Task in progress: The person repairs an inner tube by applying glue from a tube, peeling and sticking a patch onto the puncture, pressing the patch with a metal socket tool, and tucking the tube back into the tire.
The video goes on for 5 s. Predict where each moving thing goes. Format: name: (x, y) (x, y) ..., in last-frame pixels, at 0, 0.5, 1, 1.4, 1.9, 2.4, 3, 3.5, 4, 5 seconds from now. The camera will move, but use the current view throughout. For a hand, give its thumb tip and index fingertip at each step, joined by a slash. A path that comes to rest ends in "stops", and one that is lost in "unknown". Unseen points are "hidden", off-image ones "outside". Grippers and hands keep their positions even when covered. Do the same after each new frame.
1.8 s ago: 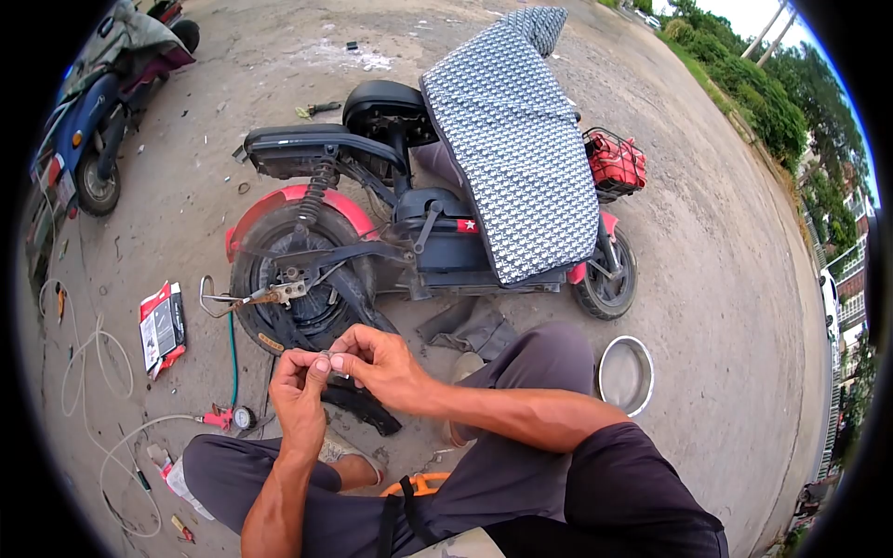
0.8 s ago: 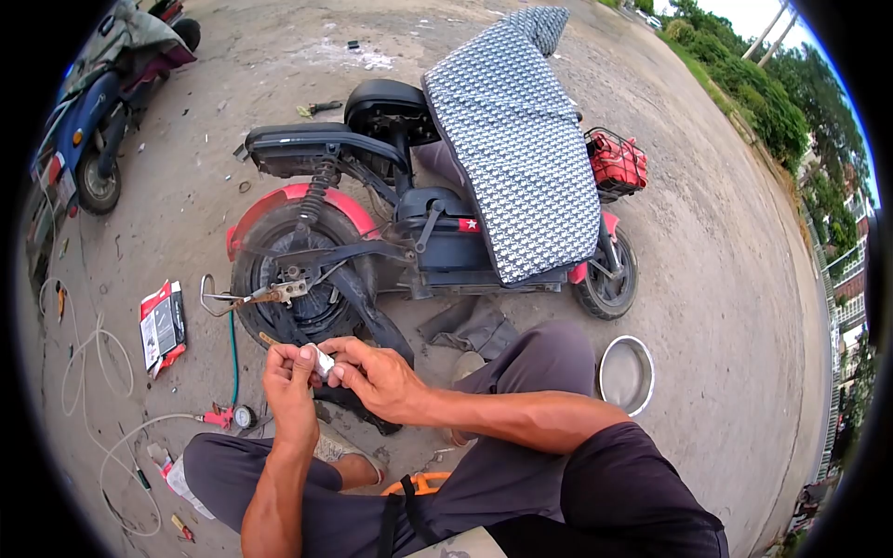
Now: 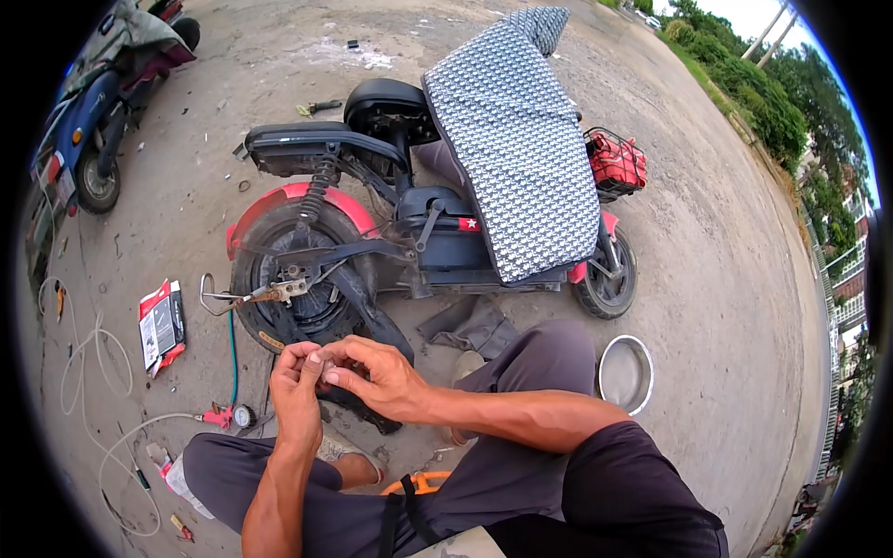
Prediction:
right hand: (335, 372)/(324, 356) (335, 375)/(323, 357) (338, 377)/(323, 358) (337, 376)/(324, 358) (338, 358)/(330, 354) (338, 350)/(333, 356) stops

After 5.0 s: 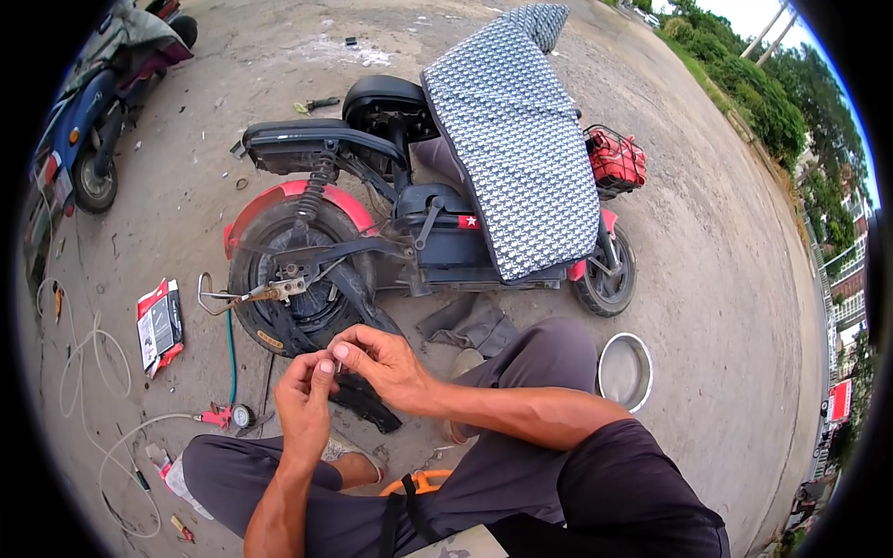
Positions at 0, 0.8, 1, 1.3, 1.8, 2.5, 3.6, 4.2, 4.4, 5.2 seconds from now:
right hand: (339, 348)/(335, 352) (339, 347)/(334, 350) (337, 348)/(334, 350) (333, 354)/(333, 352) (332, 363)/(328, 348) (338, 360)/(330, 345) (333, 364)/(329, 349) stops

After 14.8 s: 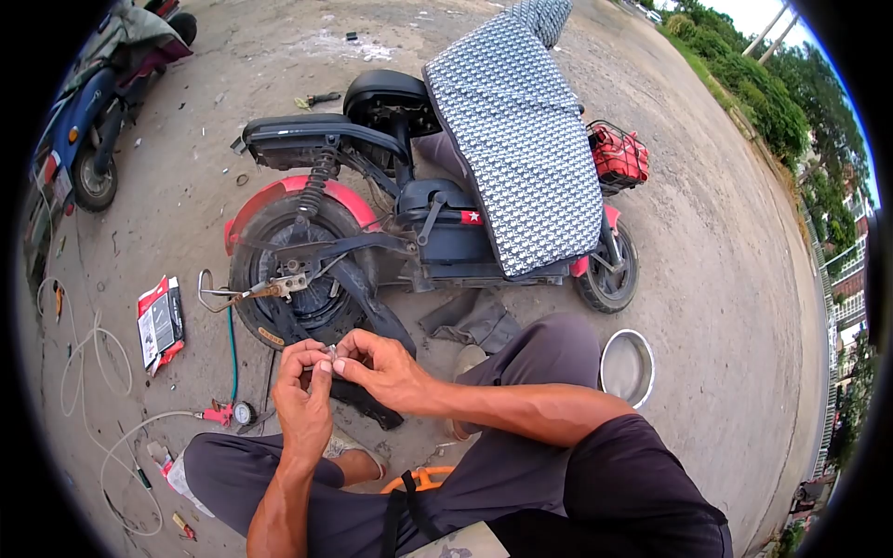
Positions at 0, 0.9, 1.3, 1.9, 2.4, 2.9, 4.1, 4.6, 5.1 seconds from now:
left hand: (326, 361)/(329, 363) (329, 362)/(331, 362) (328, 360)/(333, 362) (326, 360)/(332, 363) (320, 357)/(331, 355) (309, 355)/(318, 355) stops

